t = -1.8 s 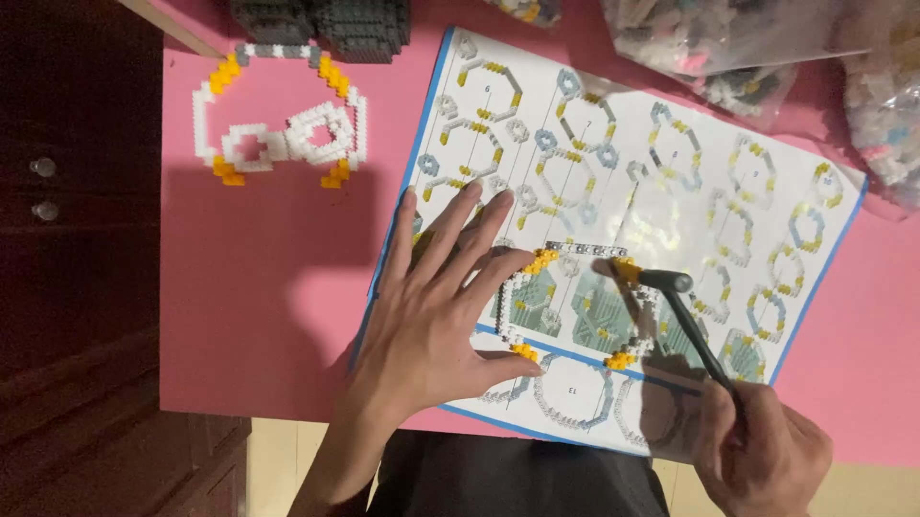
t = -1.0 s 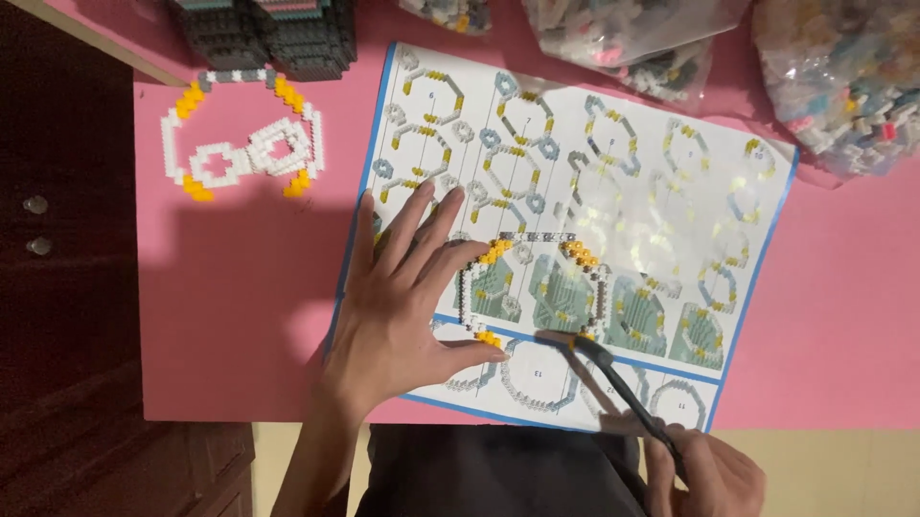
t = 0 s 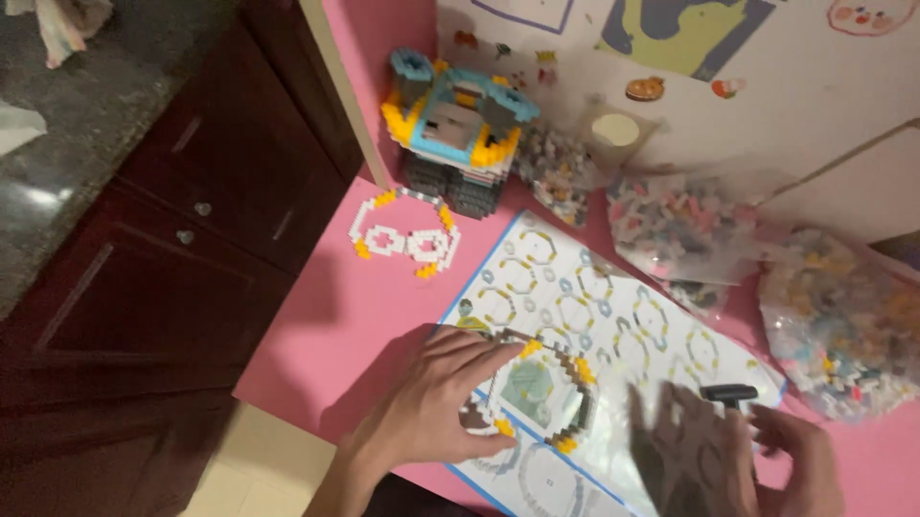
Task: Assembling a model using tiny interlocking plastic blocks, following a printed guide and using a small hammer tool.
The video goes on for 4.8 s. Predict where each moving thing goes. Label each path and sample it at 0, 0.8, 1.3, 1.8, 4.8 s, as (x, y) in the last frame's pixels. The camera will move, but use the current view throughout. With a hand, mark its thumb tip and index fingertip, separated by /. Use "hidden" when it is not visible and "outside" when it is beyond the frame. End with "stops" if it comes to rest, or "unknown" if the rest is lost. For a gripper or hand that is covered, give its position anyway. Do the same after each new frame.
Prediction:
white and yellow open block ring: (535, 391) (395, 224) (402, 227) (401, 227) (433, 218)
left hand: (507, 438)/(524, 346) (338, 272)/(344, 189) (360, 275)/(359, 190) (360, 269)/(356, 188) (553, 386)/(552, 328)
right hand: (730, 406)/(712, 410) (449, 339)/(454, 319) (417, 288)/(459, 242) (402, 277)/(446, 223) unknown

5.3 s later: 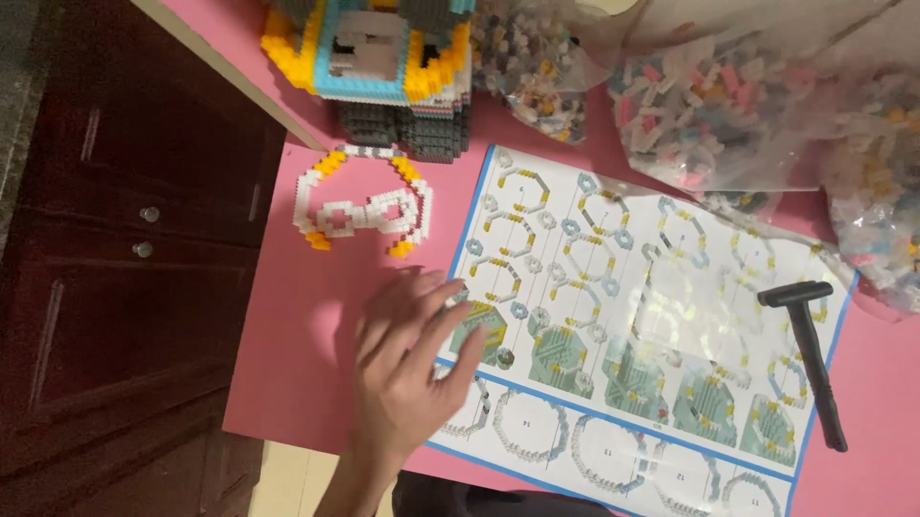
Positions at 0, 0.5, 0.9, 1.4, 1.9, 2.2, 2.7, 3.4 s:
small black hammer: (814, 362) (814, 362) (805, 361) (807, 359) (800, 354) (802, 354) (800, 350) (796, 347)
left hand: (484, 321)/(468, 303) (361, 250)/(338, 232) (376, 240)/(340, 212) (392, 228)/(382, 186) (406, 223)/(387, 189) (406, 227)/(387, 190) (324, 219)/(310, 180) (328, 250)/(281, 221)

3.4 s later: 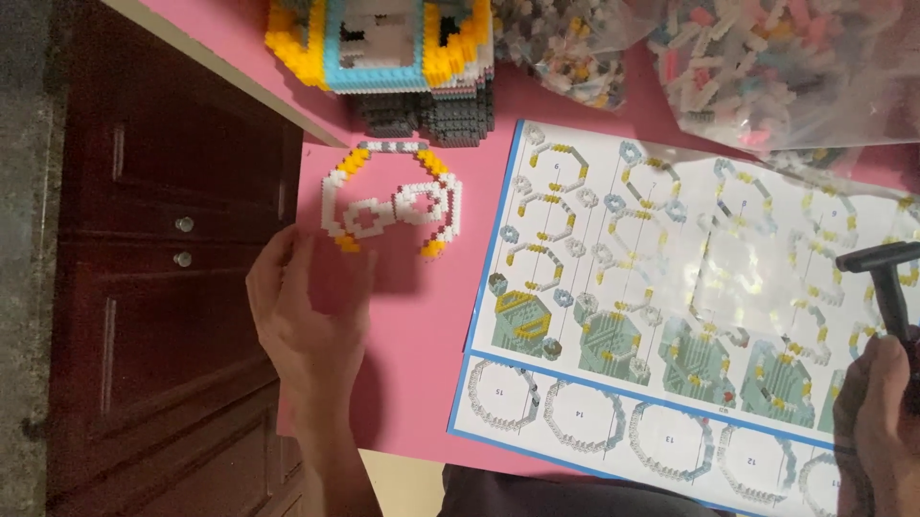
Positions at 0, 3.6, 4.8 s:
small black hammer: (894, 316) hidden (598, 325)
left hand: (367, 254)/(316, 229) (362, 239)/(335, 231) (361, 239)/(336, 228)
right hand: (867, 362)/(854, 353) (867, 350)/(845, 348) (586, 372)/(587, 325)

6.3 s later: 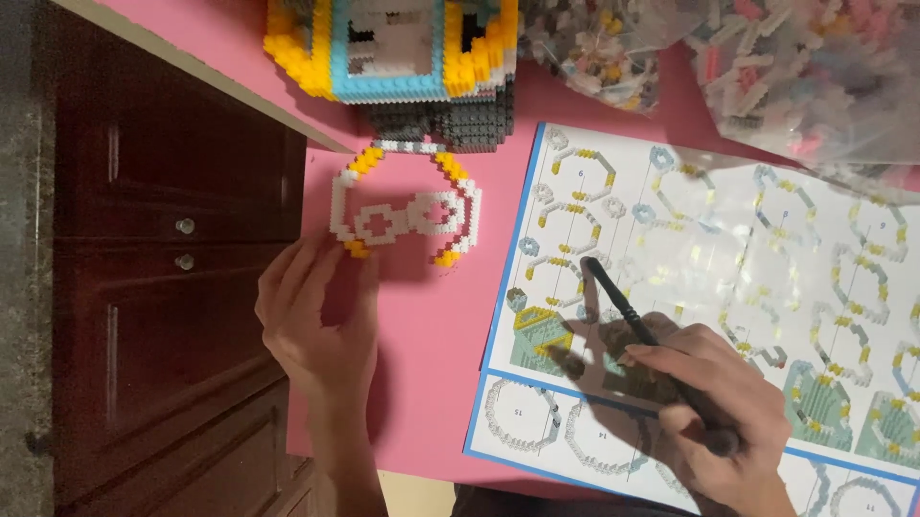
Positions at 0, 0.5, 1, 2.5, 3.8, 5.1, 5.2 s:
small black hammer: (651, 348) (677, 324) (688, 325) (586, 239) (602, 253) (588, 236) (594, 232)
left hand: (373, 255)/(343, 246) (366, 257)/(343, 247) (365, 257)/(344, 247) (361, 254)/(344, 249) outside (526, 284)/(515, 266) (553, 325)/(537, 282)
right hand: (669, 411)/(640, 357) (680, 375)/(667, 356) (710, 358)/(716, 325) (631, 316)/(692, 214) (652, 329)/(704, 252) (658, 306)/(692, 234) (662, 302)/(702, 233)

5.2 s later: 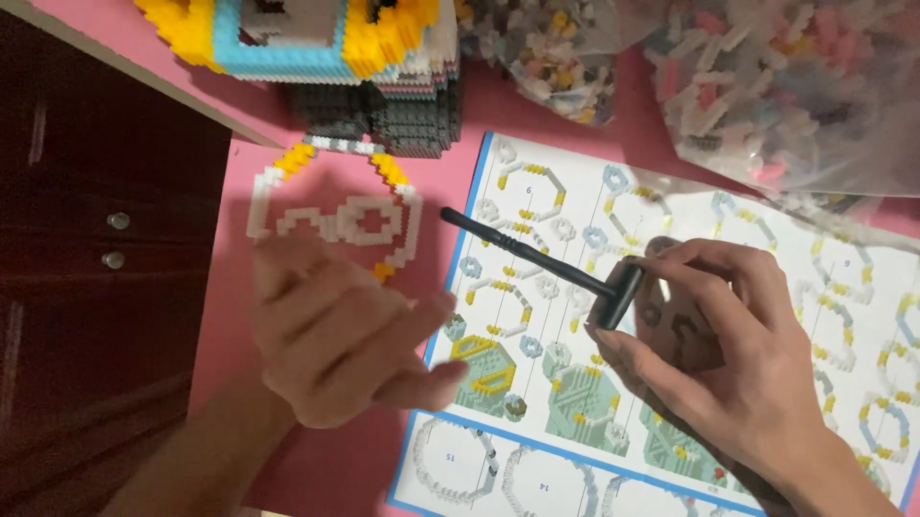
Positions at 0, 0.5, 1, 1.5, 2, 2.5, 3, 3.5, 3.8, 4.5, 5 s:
small black hammer: (538, 258) (561, 265) (568, 281) (541, 297) (533, 267) (529, 263) (525, 264) (518, 228) (524, 260) stops
printed instruction sheet with blue border: (681, 362) (681, 362) (681, 362) (681, 362) (681, 362) (681, 362) (681, 362) (681, 362) (681, 362) (673, 406) (669, 411)
left hand: (461, 370)/(451, 314) (578, 387)/(544, 319) (555, 394)/(523, 311) (561, 394)/(531, 317) (576, 396)/(544, 316) (575, 399)/(543, 319) (573, 398)/(541, 322) (568, 399)/(539, 322) (563, 392)/(537, 317) (552, 428)/(519, 403) (574, 429)/(523, 405)
right hand: (609, 344)/(653, 268) (635, 346)/(685, 275) (666, 354)/(675, 277) (613, 375)/(651, 287) (600, 347)/(646, 272) (601, 344)/(639, 271) (606, 344)/(634, 266) (591, 297)/(625, 214) (575, 301)/(618, 199) (504, 340)/(517, 236) (507, 364)/(522, 327)

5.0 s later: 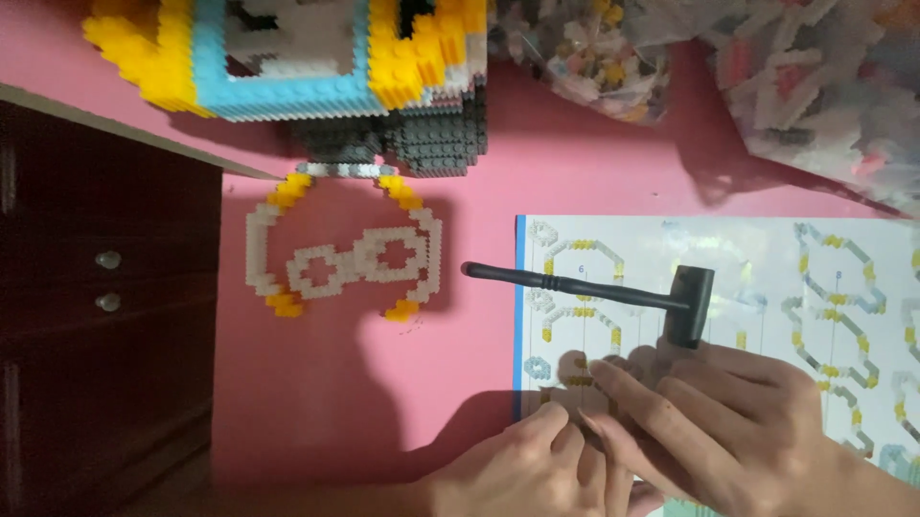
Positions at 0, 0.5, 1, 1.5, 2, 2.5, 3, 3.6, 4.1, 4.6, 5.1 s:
printed instruction sheet with blue border: (762, 438) (773, 445) (778, 454) (799, 491) stops
left hand: (670, 480)/(599, 449) (662, 497)/(636, 407) (616, 496)/(652, 489) (602, 370)/(576, 322) (655, 507)/(666, 445) unknown
right hand: (587, 415)/(603, 372) (782, 309)/(750, 301) (763, 269)/(720, 267) (761, 259)/(722, 258) (750, 258)/(729, 258) (710, 268)/(685, 267) (724, 266)/(720, 277) (730, 260)/(723, 268) (730, 259)/(721, 253) (725, 259)/(716, 261) (725, 261)/(715, 263)

